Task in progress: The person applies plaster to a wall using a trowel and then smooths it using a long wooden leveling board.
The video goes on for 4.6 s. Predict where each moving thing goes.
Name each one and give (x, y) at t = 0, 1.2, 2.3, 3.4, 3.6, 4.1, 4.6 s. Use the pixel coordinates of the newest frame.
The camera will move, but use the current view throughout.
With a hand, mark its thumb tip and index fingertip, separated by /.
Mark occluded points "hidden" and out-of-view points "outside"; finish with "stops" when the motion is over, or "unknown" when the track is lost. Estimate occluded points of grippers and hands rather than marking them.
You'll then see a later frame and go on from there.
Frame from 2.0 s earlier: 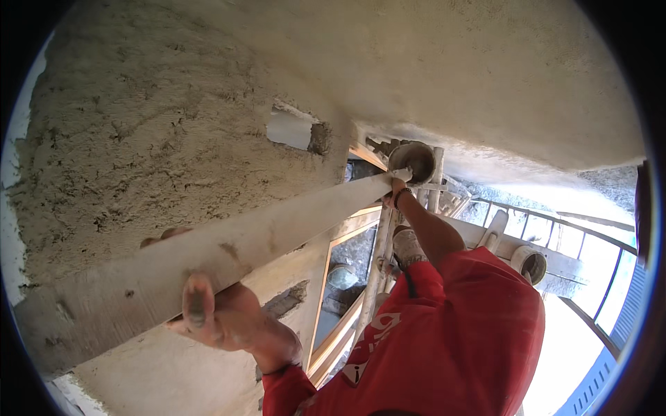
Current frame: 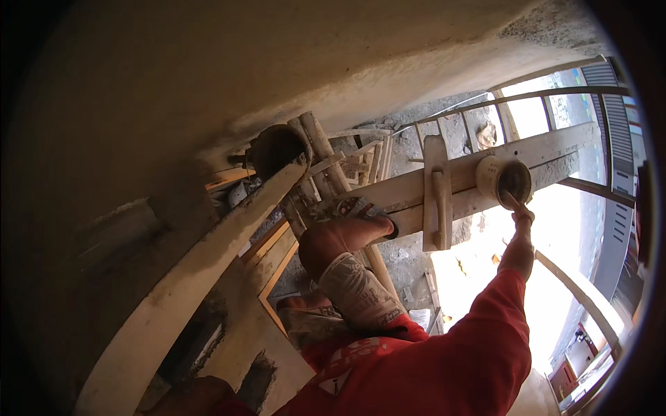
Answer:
long wooden leveling board: (193, 277) (75, 355) (126, 343) outside outside outside outside
small metal trowel: (513, 203) (236, 240) (489, 212) hidden hidden hidden hidden
right hand: (518, 200)/(517, 209) (266, 296)/(249, 271) (478, 226)/(473, 234) (240, 262)/(230, 269) (201, 299)/(198, 302) (105, 312)/(110, 312) (79, 279)/(87, 271)

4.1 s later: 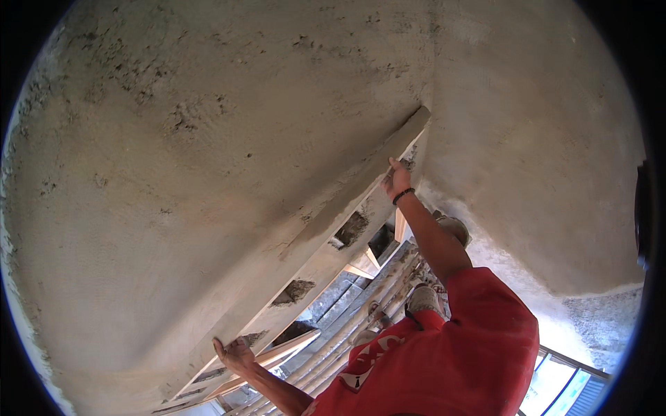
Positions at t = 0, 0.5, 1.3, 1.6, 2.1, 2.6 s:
long wooden leveling board: (307, 243) (267, 266) (307, 232) (303, 211) (274, 179) (260, 159)
left hand: (211, 341)/(215, 332) (215, 313)/(220, 301) (222, 319)/(207, 320) (199, 321)/(200, 317) (165, 331)/(170, 324) (152, 329)/(157, 317)
right hand: (391, 158)/(390, 163) (402, 131)/(395, 133) (406, 140)/(399, 144) (410, 111)/(402, 116) (404, 63)/(394, 64) (393, 37)/(382, 40)

